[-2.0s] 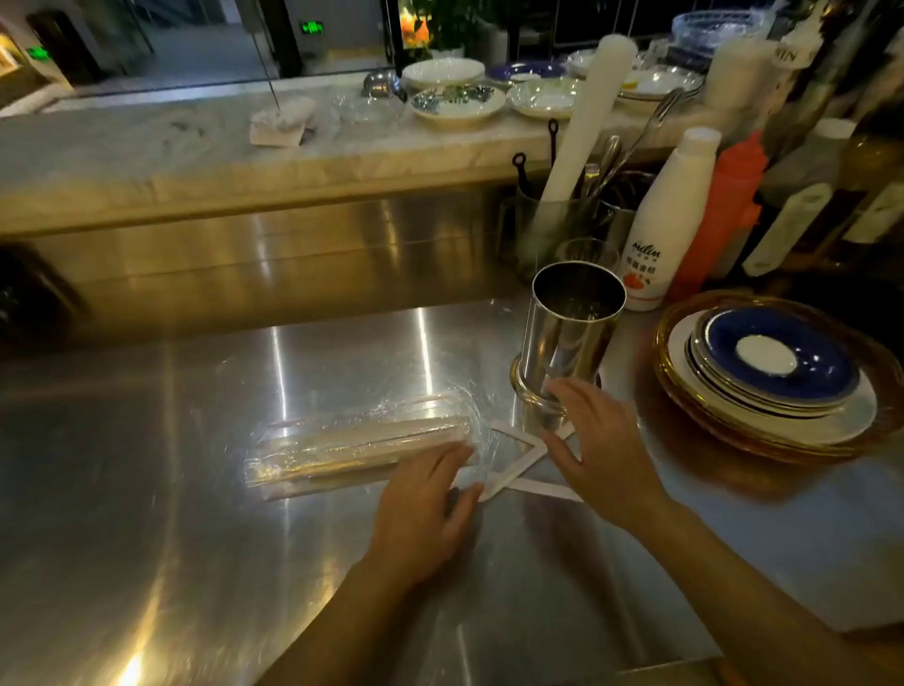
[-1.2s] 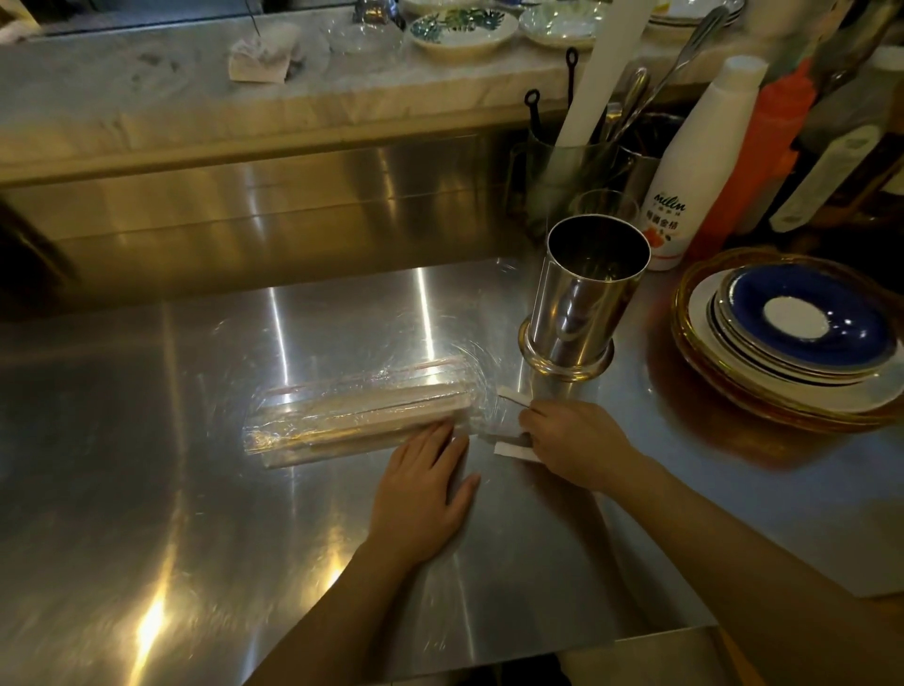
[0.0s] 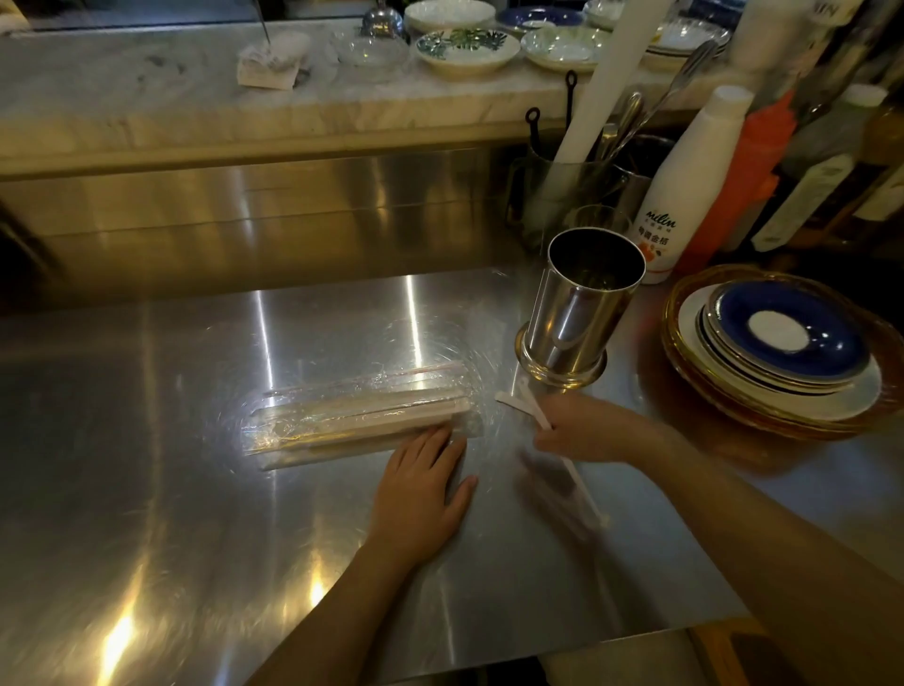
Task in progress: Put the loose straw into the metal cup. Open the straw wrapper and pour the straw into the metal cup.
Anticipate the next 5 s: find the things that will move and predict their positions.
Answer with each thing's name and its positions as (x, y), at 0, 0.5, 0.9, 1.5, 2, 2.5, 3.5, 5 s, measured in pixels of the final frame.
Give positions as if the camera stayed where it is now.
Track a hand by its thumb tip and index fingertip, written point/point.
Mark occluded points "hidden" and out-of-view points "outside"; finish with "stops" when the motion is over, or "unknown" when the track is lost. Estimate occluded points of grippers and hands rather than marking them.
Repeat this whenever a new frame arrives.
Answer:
pair of paper-wrapped straws: (561, 441) (661, 180) (572, 249) hidden hidden hidden hidden hidden
single paper-wrapped straw: (552, 411) (552, 411) (552, 411) (552, 411) (530, 426) (541, 357) hidden hidden
clear plastic wrapper: (362, 417) (362, 417) (362, 417) (362, 417) (362, 417) (362, 417) (362, 417) (379, 429)
left hand: (474, 474)/(463, 434) (475, 474)/(463, 432) (475, 473)/(465, 431) (475, 473)/(465, 436) (474, 473)/(463, 436) (475, 474)/(463, 436) (475, 475)/(464, 437) (374, 437)/(367, 401)
right hand: (527, 436)/(537, 441) (641, 166)/(633, 167) (566, 271)/(573, 268) (549, 286)/(542, 283) (533, 433)/(523, 404) (522, 340)/(514, 307) (591, 271)/(593, 263) (391, 396)/(394, 384)

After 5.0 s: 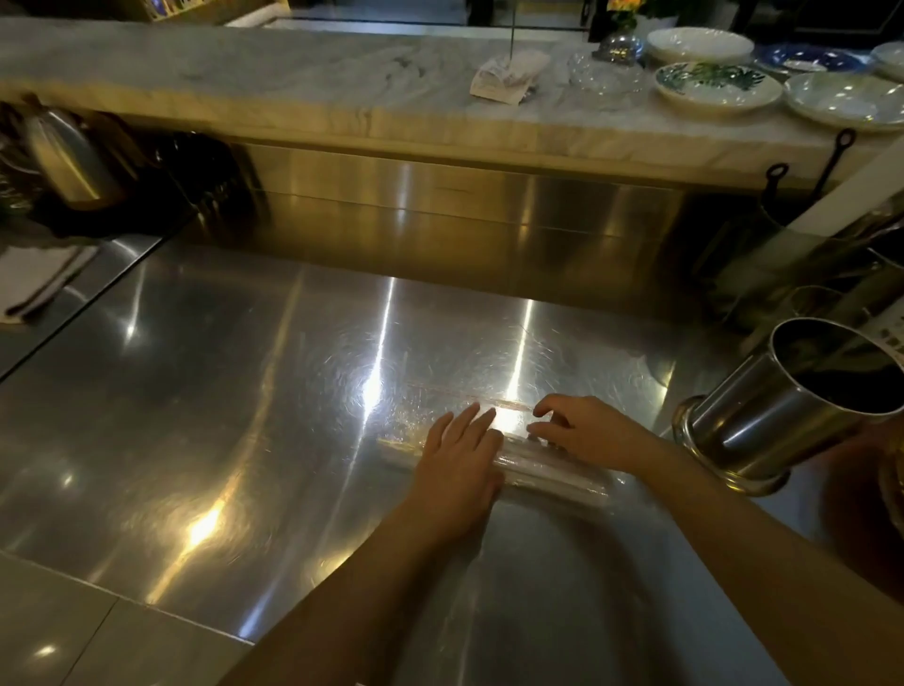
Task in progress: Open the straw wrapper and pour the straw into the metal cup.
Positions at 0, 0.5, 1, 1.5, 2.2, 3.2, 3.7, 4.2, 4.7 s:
bundle of paper-wrapped straws: (506, 468) (495, 489) (505, 498) (523, 538) (520, 550) (533, 571) (540, 578) (568, 587) (576, 566)
clear plastic wrapper: (506, 455) (498, 476) (496, 452) (508, 459) (515, 447) (537, 460) (547, 452) (581, 421) (567, 408)
left hand: (502, 463)/(503, 425) (526, 501)/(508, 457) (511, 479)/(499, 478) (526, 500)/(516, 491) (526, 539)/(508, 533) (574, 333)/(591, 299) (551, 299)/(535, 306) (647, 321)/(705, 207) (736, 360)/(740, 340)
right hand: (528, 428)/(531, 415) (502, 453)/(518, 443) (518, 407)/(503, 404) (522, 401)/(526, 393) (556, 346)/(562, 344) (564, 376)/(572, 364) (652, 369)/(665, 302) (661, 388)/(662, 394) (677, 376)/(677, 389)

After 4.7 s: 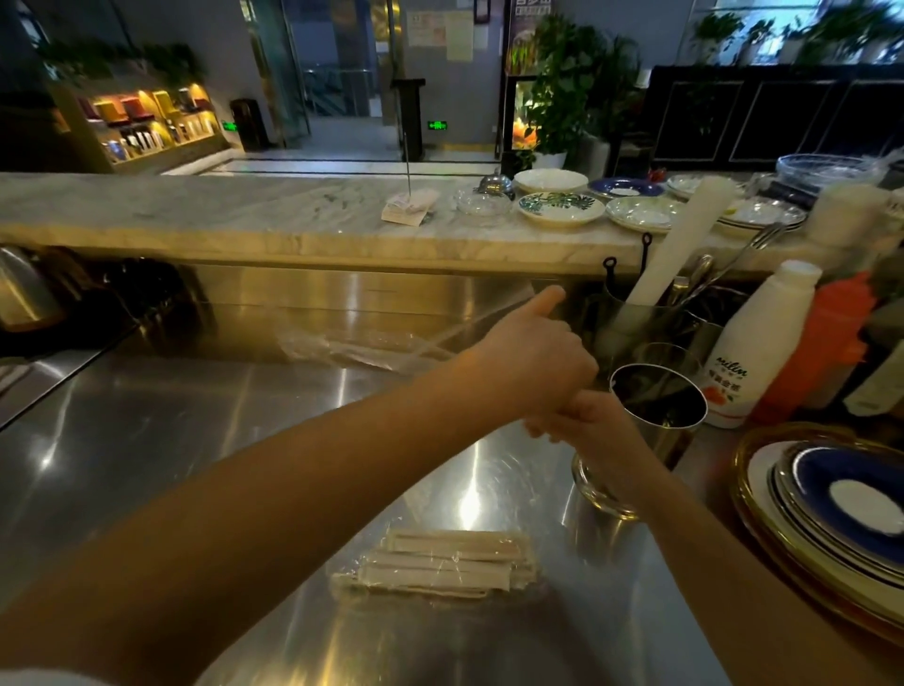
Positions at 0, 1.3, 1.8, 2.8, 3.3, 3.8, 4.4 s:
bundle of paper-wrapped straws: (441, 562) (558, 465) (556, 470) (596, 435) (559, 447) (515, 467) (469, 488)
clear plastic wrapper: (445, 446) (425, 439) (428, 443) (486, 418) (482, 424) (490, 433) (471, 436)
left hand: (558, 393)/(562, 379) (355, 329)/(364, 337) (348, 348)/(354, 353) (433, 335)/(436, 336) (446, 351)/(449, 329) (433, 355)/(442, 359) (445, 369)/(444, 368)
right hand: (529, 412)/(527, 421) (584, 391)/(581, 387) (589, 373)/(593, 376) (635, 363)/(629, 363) (610, 346)/(606, 344) (647, 370)/(641, 371) (567, 436)/(567, 438)

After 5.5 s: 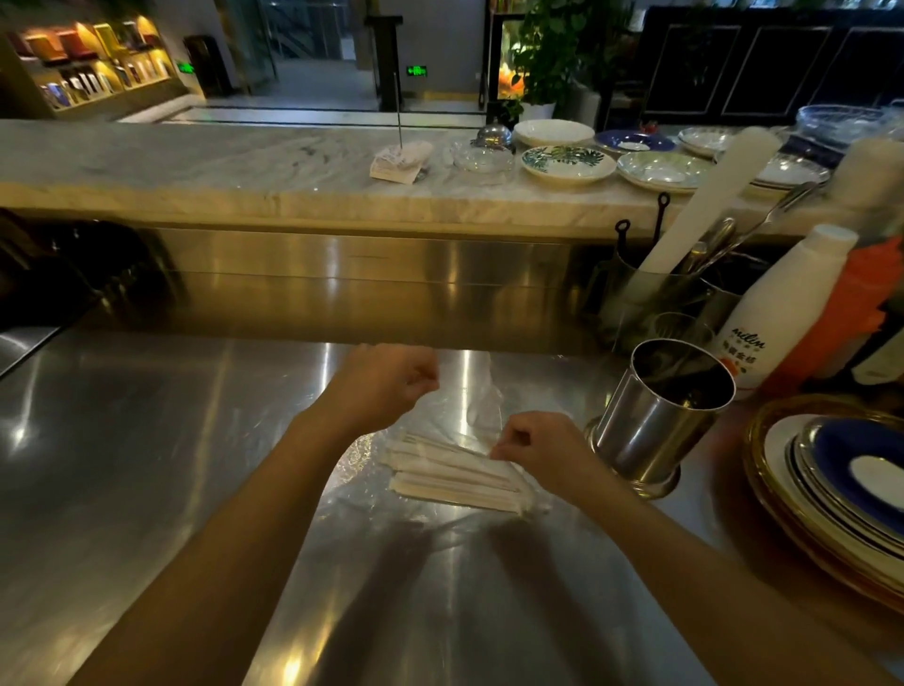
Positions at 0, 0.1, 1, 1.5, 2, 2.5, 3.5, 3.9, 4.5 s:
bundle of paper-wrapped straws: (458, 475) (456, 476) (459, 471) (473, 464) (448, 424) (564, 369) (858, 408) outside outside
clear plastic wrapper: (442, 438) (439, 442) (459, 430) (469, 426) (508, 369) (631, 292) outside outside outside
left hand: (437, 378)/(434, 380) (435, 385)/(434, 387) (429, 375)/(430, 378) (395, 391)/(393, 390) (454, 273)/(445, 268) (640, 151)/(629, 143) outside outside (870, 160)/(866, 156)
right hand: (489, 450)/(499, 453) (475, 455)/(486, 456) (544, 416)/(535, 409) (590, 419)/(584, 407) (624, 408)/(619, 402) (814, 381)/(801, 374) outside outside outside

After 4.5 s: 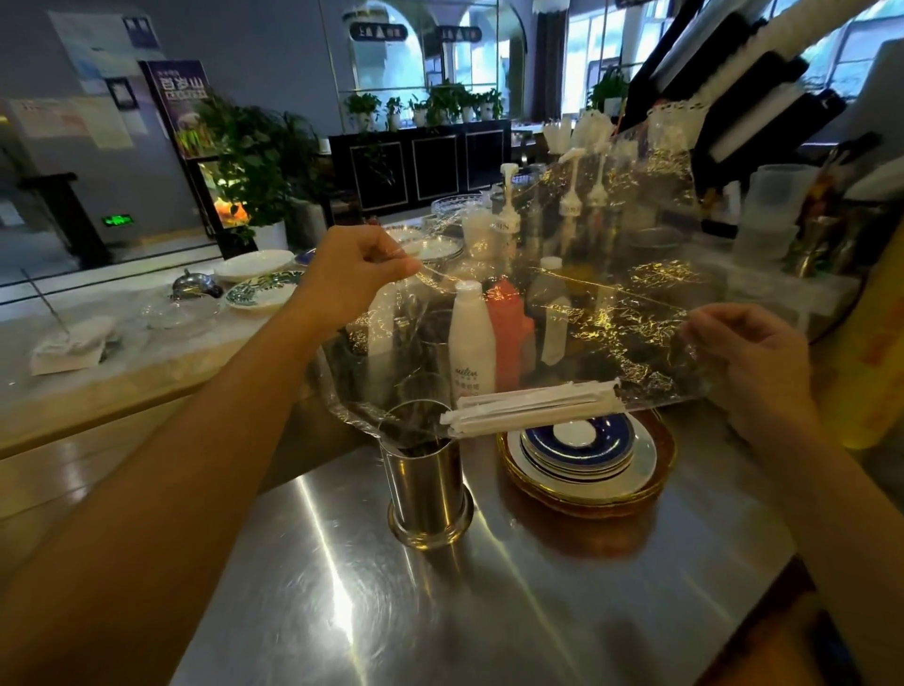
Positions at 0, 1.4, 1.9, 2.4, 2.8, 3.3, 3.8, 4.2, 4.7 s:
bundle of paper-wrapped straws: (533, 407) (459, 412) (457, 412) (453, 391) (446, 389) (439, 420) (422, 415) (401, 425) (401, 425)
clear plastic wrapper: (523, 297) (438, 297) (427, 293) (404, 275) (392, 264) (367, 304) (326, 263) (284, 226) (309, 264)
left hand: (418, 261)/(411, 261) (315, 325)/(311, 336) (303, 332)/(299, 339) (279, 314)/(276, 325) (267, 320)/(262, 328) (265, 350)/(262, 353) (222, 333)/(221, 331) (169, 321)/(167, 317) (180, 314)/(179, 320)
right hand: (693, 317)/(690, 310) (571, 332)/(570, 321) (547, 347)/(540, 348) (539, 296)/(531, 296) (527, 269)/(519, 267) (475, 330)/(469, 324) (447, 269)/(441, 270) (424, 244)/(417, 252) (440, 240)/(438, 257)

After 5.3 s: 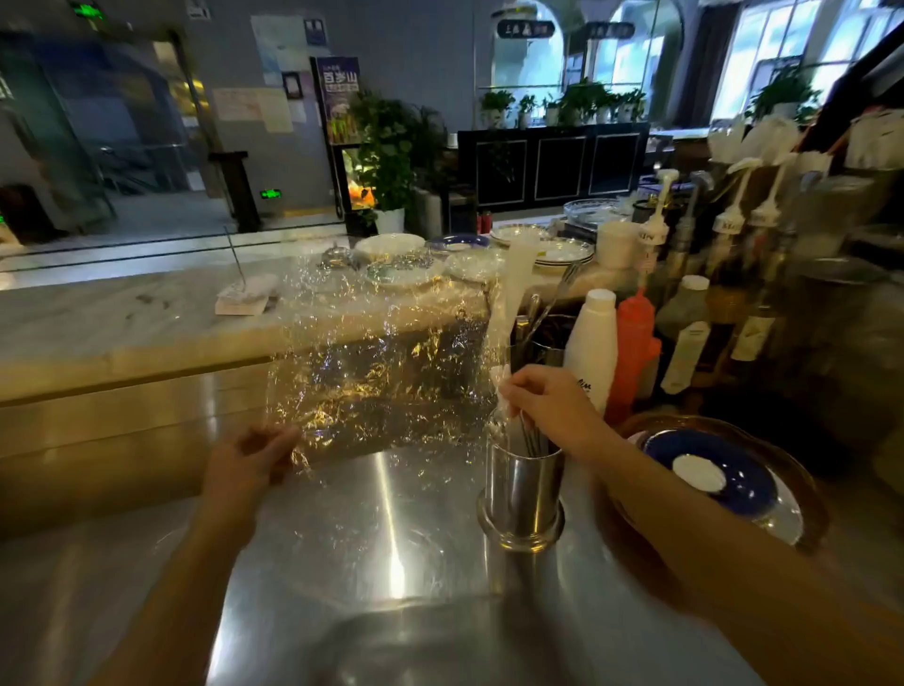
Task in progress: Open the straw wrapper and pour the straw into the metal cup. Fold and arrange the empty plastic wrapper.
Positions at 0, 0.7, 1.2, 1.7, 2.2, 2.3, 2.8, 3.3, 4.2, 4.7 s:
clear plastic wrapper: (393, 371) (382, 546) (393, 571) (385, 585) (381, 605) (382, 606) (374, 584) (366, 587) (349, 553) (363, 571)
left hand: (296, 431)/(292, 435) (297, 537)/(293, 538) (314, 557)/(311, 562) (302, 580)/(295, 585) (290, 593)/(283, 611) (287, 612)/(280, 610) (280, 581)/(278, 585) (259, 566)/(261, 570) (218, 559)/(231, 539) (243, 586)/(237, 566)
right hand: (502, 383)/(502, 394) (493, 427)/(493, 397) (506, 426)/(508, 393) (479, 435)/(473, 430) (437, 528)/(465, 499) (439, 521)/(470, 503) (446, 516)/(445, 516) (448, 525)/(444, 524) (454, 494)/(440, 507) (471, 491)/(445, 504)

